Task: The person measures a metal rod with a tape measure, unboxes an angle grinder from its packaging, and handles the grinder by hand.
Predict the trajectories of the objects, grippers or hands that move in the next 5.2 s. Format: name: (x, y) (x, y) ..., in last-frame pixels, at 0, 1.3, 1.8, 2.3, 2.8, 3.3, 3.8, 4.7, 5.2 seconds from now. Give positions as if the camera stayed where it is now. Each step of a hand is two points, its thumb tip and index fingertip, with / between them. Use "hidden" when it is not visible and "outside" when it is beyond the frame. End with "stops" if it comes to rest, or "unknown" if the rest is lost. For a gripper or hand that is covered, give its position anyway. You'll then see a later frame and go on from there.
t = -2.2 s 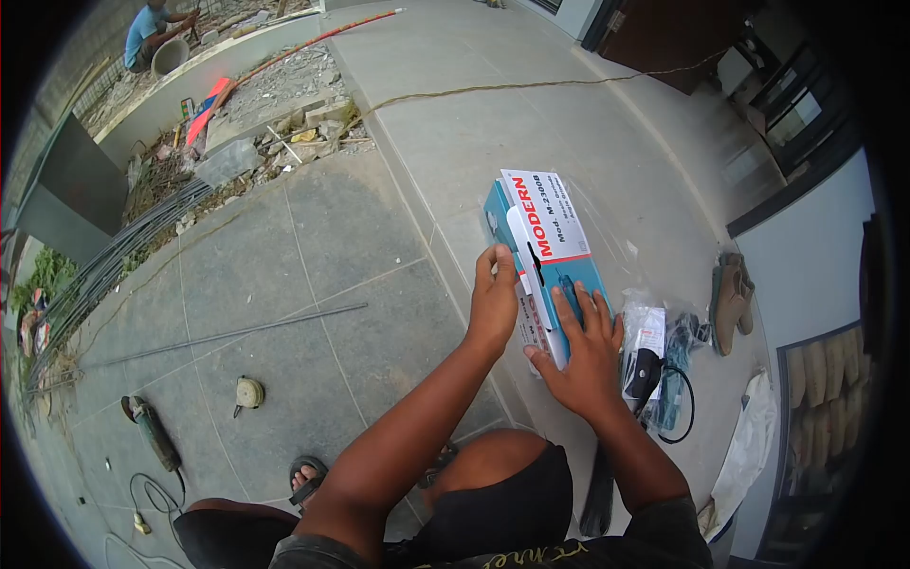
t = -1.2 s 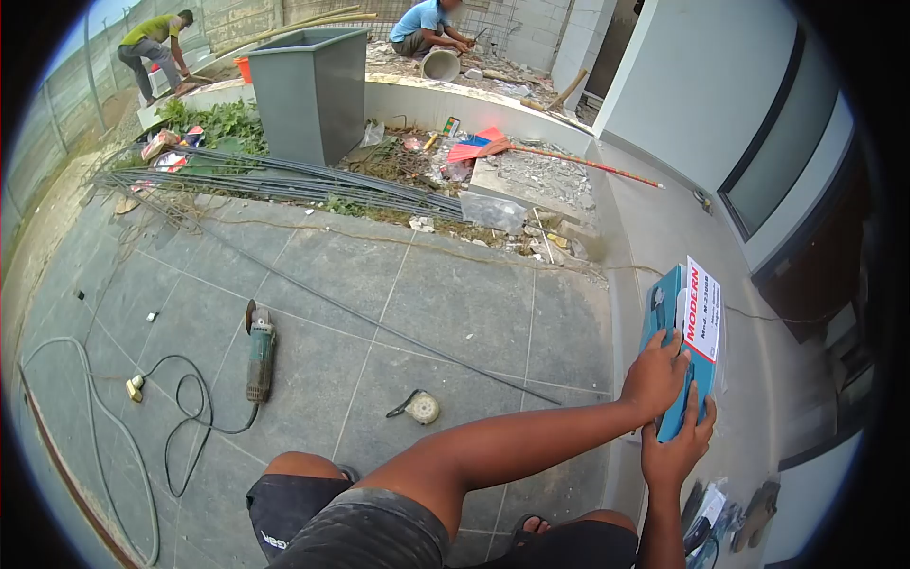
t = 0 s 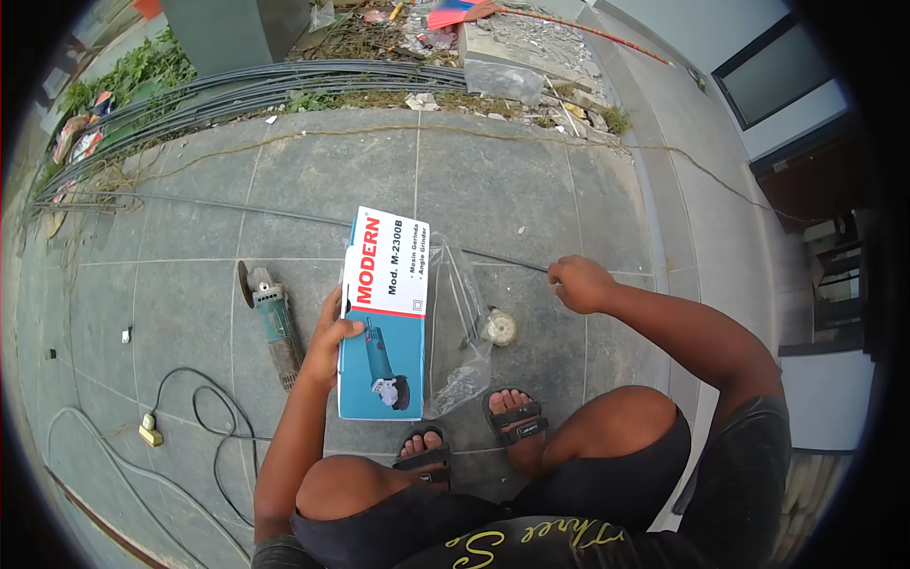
blue and white grinder box with loose plastic wrap: (385, 313) (437, 245) (440, 214) (436, 220) (439, 219) (422, 231) (417, 237) (435, 224) (425, 226)
long thin metal rod: (334, 220) (409, 163) (395, 178) (378, 180) (392, 180) (407, 194) (432, 202) (494, 230) (450, 212)
left hand: (359, 328)/(351, 287) (430, 224)/(422, 214) (437, 237)/(414, 241) (412, 238)/(391, 226) (414, 239)/(393, 231) (392, 254)/(380, 254) (388, 258)/(377, 256) (468, 261)/(423, 215) (458, 260)/(404, 217)
right hand: (556, 291)/(554, 280) (607, 212)/(609, 206) (586, 226)/(586, 220) (579, 229)/(581, 224) (578, 225)/(584, 218) (575, 233)/(578, 230) (574, 235)/(577, 229) (593, 255)/(608, 244) (605, 243)/(597, 234)

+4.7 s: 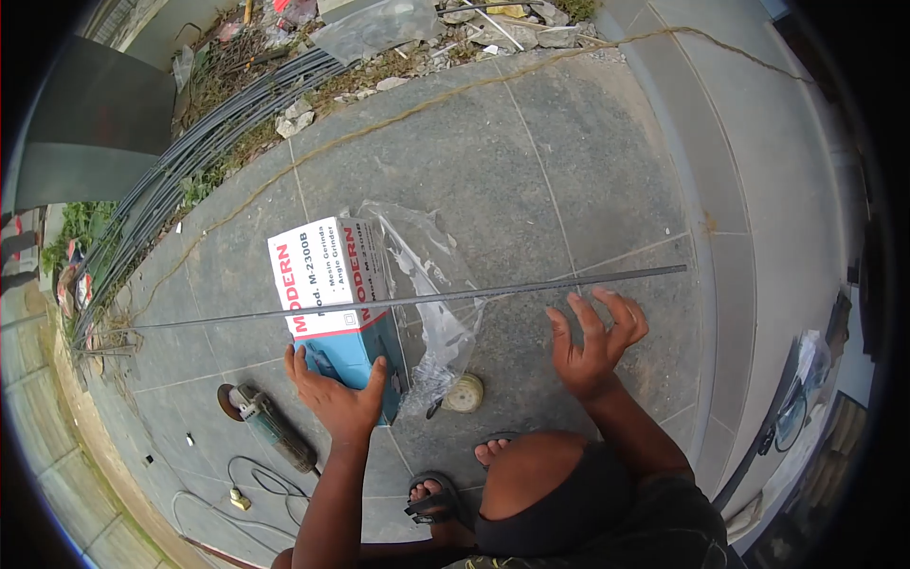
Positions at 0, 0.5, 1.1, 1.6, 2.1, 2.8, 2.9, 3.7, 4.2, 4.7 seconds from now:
blue and white grinder box with loose plastic wrap: (337, 316) (328, 320) (259, 324) (241, 323) (237, 322) (214, 307) (215, 308) (215, 299) stops
long thin metal rod: (405, 300) (339, 307) (273, 303) (262, 294) (258, 282) (265, 247) (263, 245) (273, 268) stops
round tape measure with green blade: (464, 393) (464, 393) (464, 393) (464, 393) (464, 393) (464, 393) (464, 393) (426, 388) (372, 395) (377, 402)
left hand: (378, 363)/(298, 348) (367, 365)/(285, 352) (279, 370)/(219, 352) (254, 364)/(202, 346) (251, 368)/(206, 348) (227, 350)/(189, 329) (226, 348)/(183, 322) (320, 447)/(292, 402) (350, 380)/(368, 359) (402, 427)/(389, 389)
right hand: (552, 317)/(572, 303) (576, 285)/(557, 273) (582, 271)/(564, 259) (541, 261)/(550, 251) (478, 278)/(482, 257) (488, 285)/(489, 256) (479, 294)/(486, 249) (399, 415)/(413, 373) (375, 410)/(385, 372) (446, 403)/(458, 398)

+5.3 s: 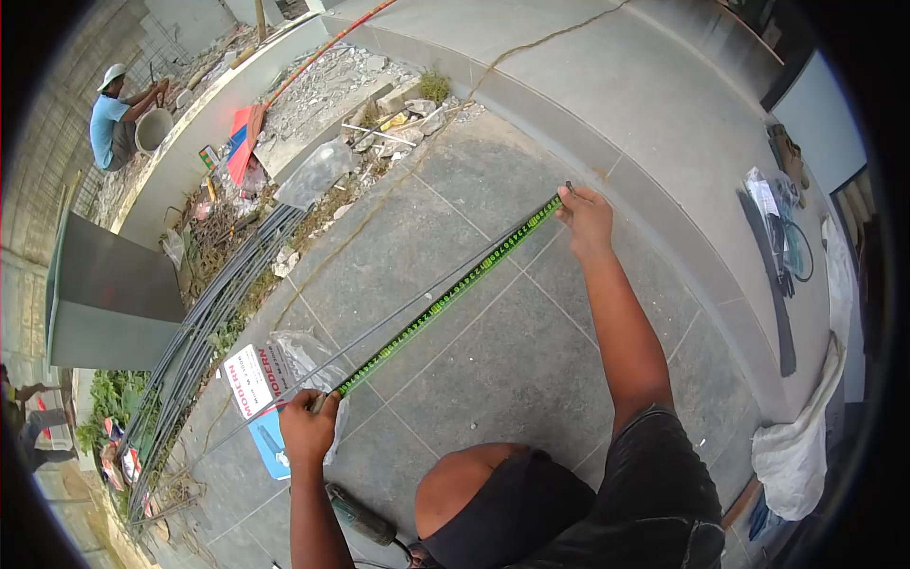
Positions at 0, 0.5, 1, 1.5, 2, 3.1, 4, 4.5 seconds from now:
round tape measure with green blade: (320, 404) (323, 396) (289, 415) (277, 407) (275, 407) (315, 403) (459, 408) hidden
teal corded angle grinder: (357, 514) (357, 514) (357, 514) (357, 514) (357, 514) (357, 514) (357, 514) (339, 508)
left hand: (334, 396)/(320, 400) (336, 390)/(326, 396) (293, 415)/(283, 415) (275, 409)/(264, 414) (271, 409)/(257, 414) (297, 419)/(286, 425) (400, 418)/(420, 421) (365, 513)/(351, 526)
right hand: (560, 188)/(573, 190) (553, 189)/(565, 193) (558, 186)/(556, 188) (563, 183)/(562, 183) (565, 180)/(562, 183) (575, 180)/(573, 180) (441, 408)/(446, 398) (427, 451)/(417, 425)

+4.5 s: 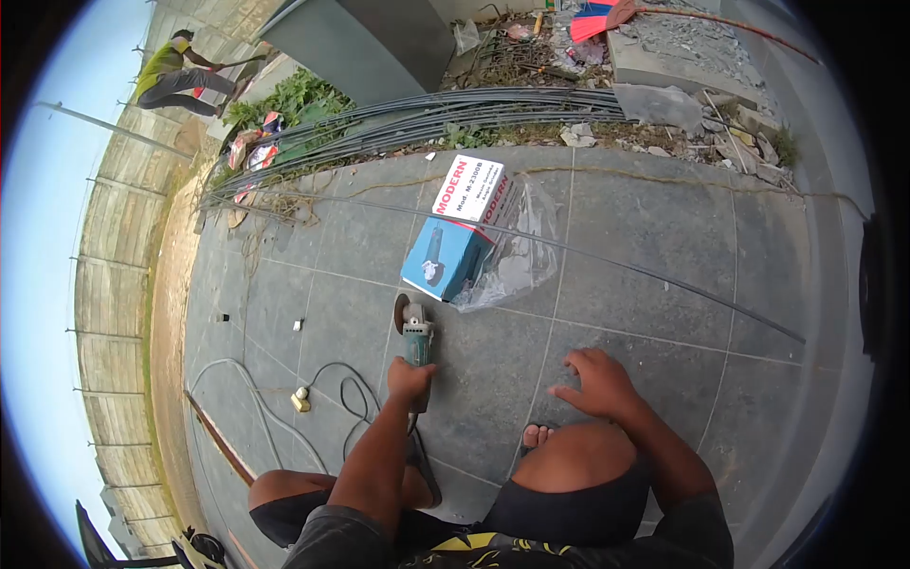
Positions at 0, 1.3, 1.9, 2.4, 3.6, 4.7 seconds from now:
teal corded angle grinder: (417, 346) (662, 241) (557, 179) (392, 155) (563, 253) (528, 278)
left hand: (431, 370)/(406, 366) (609, 360)/(634, 271) (484, 320)/(560, 279) (353, 353)/(468, 287) (454, 373)/(511, 344) (423, 390)/(493, 356)
right hand: (556, 394)/(572, 368) (717, 257)/(638, 227) (535, 169)/(550, 121) (305, 269)/(256, 126) (648, 268)/(664, 339) (599, 340)/(619, 346)

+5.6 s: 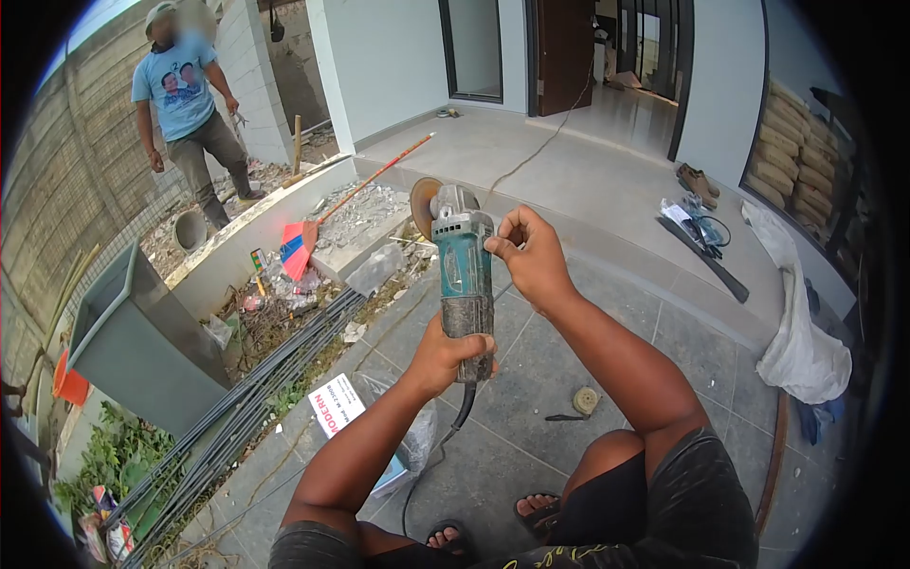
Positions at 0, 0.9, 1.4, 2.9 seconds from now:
teal corded angle grinder: (464, 277) (445, 301) (413, 361) (389, 416)
left hand: (488, 342)/(481, 319) (484, 383)/(478, 346) (451, 439)/(456, 408) (318, 452)/(310, 471)
right hand: (488, 242)/(503, 237) (435, 340)/(443, 329) (395, 400)/(401, 385) (397, 442)/(414, 423)

